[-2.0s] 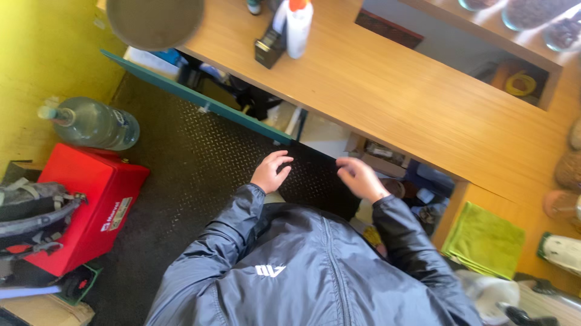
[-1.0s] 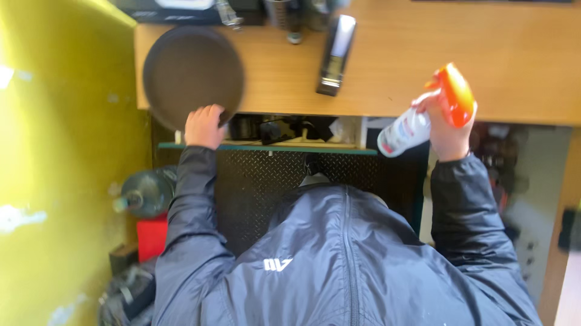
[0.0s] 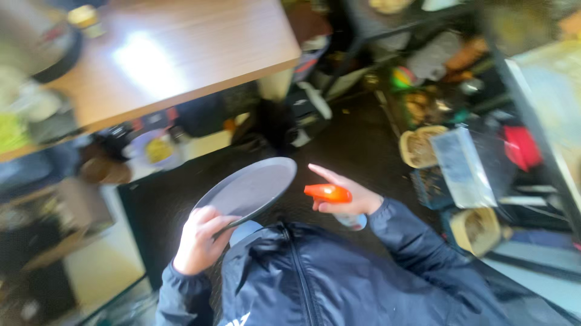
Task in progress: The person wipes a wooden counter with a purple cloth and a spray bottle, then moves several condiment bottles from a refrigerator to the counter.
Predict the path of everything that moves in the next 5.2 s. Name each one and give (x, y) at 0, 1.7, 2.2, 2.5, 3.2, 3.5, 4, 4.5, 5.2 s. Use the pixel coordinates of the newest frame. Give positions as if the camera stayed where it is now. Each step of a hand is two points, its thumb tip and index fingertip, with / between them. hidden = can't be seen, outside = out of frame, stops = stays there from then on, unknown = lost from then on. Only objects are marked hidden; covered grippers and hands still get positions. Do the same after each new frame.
white spray bottle with orange trigger: (339, 205) (415, 107) (392, 86) (410, 67) (398, 62) (387, 38) (242, 11) (242, 17) (242, 17)
round dark brown tray: (245, 193) outside outside outside outside outside hidden hidden hidden
purple cloth: hidden (301, 10) (301, 10) (301, 10) (327, 11) (349, 36) (252, 222) (261, 240) (163, 255)
left hand: (235, 229)/(237, 218) outside (325, 62)/(322, 58) (324, 42)/(317, 38) (320, 26)/(322, 22) (313, 55)/(316, 50) (289, 224)/(277, 218) (249, 244)/(237, 240) (159, 274)/(150, 267)
right hand: (322, 210)/(311, 166) (413, 96)/(410, 84) (388, 80)/(383, 71) (404, 60)/(398, 51) (394, 59)/(384, 50) (385, 39)/(372, 32) outside (265, 150)/(245, 140) (177, 238)/(173, 233)

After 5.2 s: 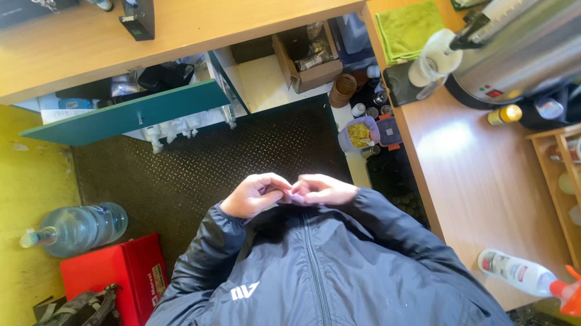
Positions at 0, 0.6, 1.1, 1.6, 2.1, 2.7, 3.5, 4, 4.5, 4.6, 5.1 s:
white spray bottle with orange trigger: (528, 276) (528, 276) (528, 276) (528, 276) (528, 276) (528, 276) (534, 254) (440, 158) (447, 180) (460, 200) (447, 269)
purple cloth: (294, 197) (265, 141) (283, 144) (361, 189) (394, 188) (373, 171) (354, 165) (388, 132) (399, 145) (402, 150) (462, 133)
left hand: (278, 193)/(285, 187) (235, 133)/(233, 133) (276, 160)/(280, 156) (338, 182)/(345, 183) (367, 177)/(369, 165) (348, 162)/(351, 161) (341, 163)/(336, 162) (388, 109)/(393, 117) (405, 125)/(408, 132) (407, 130)/(410, 134) (440, 157)/(458, 141)
right hand: (304, 204)/(307, 197) (294, 146)/(293, 150) (282, 170)/(285, 157) (353, 206)/(355, 198) (400, 202)/(410, 194) (383, 211)/(383, 213) (532, 241)/(550, 240) (435, 154)/(449, 154) (446, 171)/(461, 175) (457, 189)/(471, 195) (464, 252)/(471, 255)

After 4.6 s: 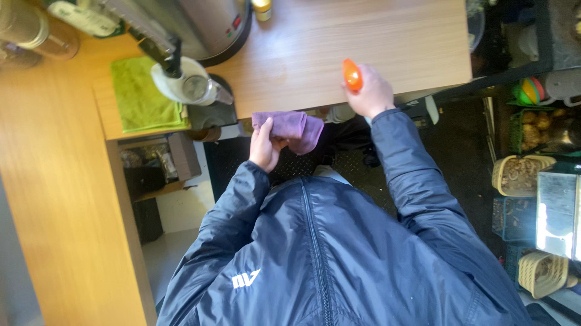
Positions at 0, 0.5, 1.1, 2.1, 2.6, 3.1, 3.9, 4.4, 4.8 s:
white spray bottle with orange trigger: (354, 83) (419, 114) (431, 114) (425, 116) (433, 118) (446, 121) (455, 147) (461, 150) (469, 153)
purple cloth: (289, 129) (281, 74) (275, 64) (310, 81) (352, 53) (343, 61) (374, 46) (410, 67) (427, 7)
left hand: (267, 122)/(272, 113) (305, 99)/(290, 78) (300, 84)/(287, 53) (327, 106)/(328, 79) (368, 82)/(370, 54) (358, 87)/(359, 60) (384, 73)/(391, 45) (409, 94)/(426, 70) (434, 36)/(443, 6)
right hand: (342, 86)/(351, 70) (409, 92)/(412, 82) (419, 95)/(421, 81) (416, 94)/(419, 82) (426, 97)/(430, 82) (442, 102)/(446, 86) (455, 128)/(461, 115) (464, 132)/(470, 119) (473, 133)/(478, 121)

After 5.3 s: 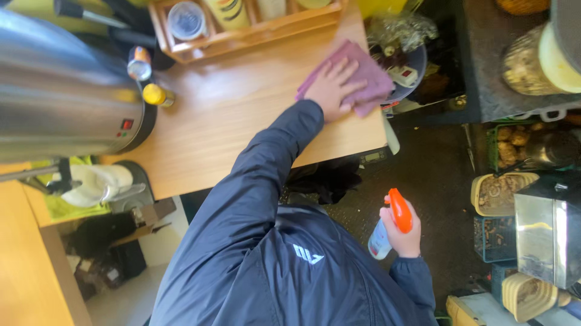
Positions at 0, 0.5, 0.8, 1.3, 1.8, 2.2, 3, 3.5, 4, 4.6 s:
white spray bottle with orange trigger: (389, 226) (367, 216) (347, 207) (345, 220) (352, 200) (377, 211) (391, 247) (374, 219) (225, 264) (72, 264)
purple cloth: (350, 80) (250, 89) (228, 98) (203, 119) (189, 159) (326, 100) (368, 29) (335, 158) (207, 255) outside
left hand: (349, 104)/(363, 81) (265, 112)/(264, 84) (242, 120)/(243, 94) (218, 138)/(214, 113) (215, 170)/(201, 147) (335, 124)/(345, 101) (376, 45)/(379, 38) (328, 172)/(341, 168) (199, 269)/(197, 255) outside
right hand: (382, 212)/(390, 197) (357, 204)/(362, 188) (338, 198)/(341, 182) (332, 211)/(334, 195) (337, 194)/(339, 177) (366, 200)/(371, 186) (387, 230)/(394, 219) (357, 209)/(363, 192) (210, 270)/(198, 258) (22, 264)/(25, 259)

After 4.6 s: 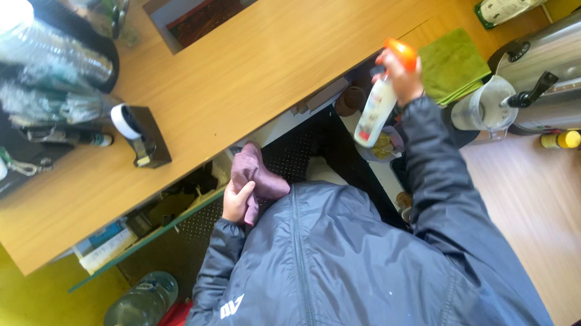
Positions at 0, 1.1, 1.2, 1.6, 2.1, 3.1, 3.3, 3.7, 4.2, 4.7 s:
white spray bottle with orange trigger: (381, 98) (361, 53) (373, 54) (391, 58) (378, 52) (367, 70) (363, 69) (366, 67) (365, 67) (374, 67)
purple cloth: (256, 179) (210, 7) (215, 23) (264, 42) (265, 44) (258, 39) (260, 45) (266, 52) (271, 70) (268, 62)
left hand: (251, 183)/(250, 175) (219, 24)/outside (240, 45)/(235, 27) (306, 76)/(296, 49) (281, 112)/(282, 80) (279, 64)/(263, 27) (286, 79)/(271, 38) (255, 60)/(258, 54) (300, 86)/(286, 57) (288, 87)/(293, 61)
right hand: (386, 57)/(382, 55) (343, 40)/(335, 36) (360, 34)/(352, 30) (380, 41)/(374, 36) (363, 39)/(356, 32) (353, 59)/(348, 50) (349, 60)/(343, 51) (351, 57)/(346, 48) (349, 59)/(344, 50) (356, 59)/(351, 50)

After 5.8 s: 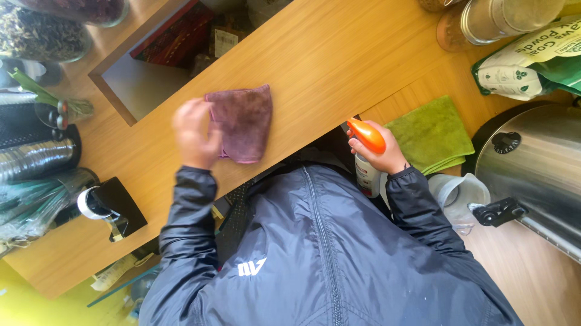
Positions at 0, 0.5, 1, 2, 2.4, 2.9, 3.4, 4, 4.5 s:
white spray bottle with orange trigger: (366, 156) (372, 161) (389, 175) (389, 143) (405, 150) (385, 153) (329, 161) (193, 194) (206, 130)
purple cloth: (239, 123) (292, 90) (299, 50) (334, 2) (384, 77) (317, 76) (241, 115) (163, 254) (126, 255)
left hand: (213, 124)/(206, 103) (317, 116)/(323, 85) (325, 67)/(328, 32) (371, 6)/outside (389, 107)/(416, 89) (331, 97)/(347, 73) (267, 128)/(264, 104) (172, 255)/(170, 243) (114, 264)/(112, 255)
right hand: (351, 143)/(349, 129) (361, 149)/(359, 133) (381, 163)/(383, 147) (396, 131)/(400, 113) (424, 138)/(427, 120) (405, 139)/(407, 120) (343, 139)/(344, 117) (176, 186)/(164, 175) (193, 123)/(197, 103)

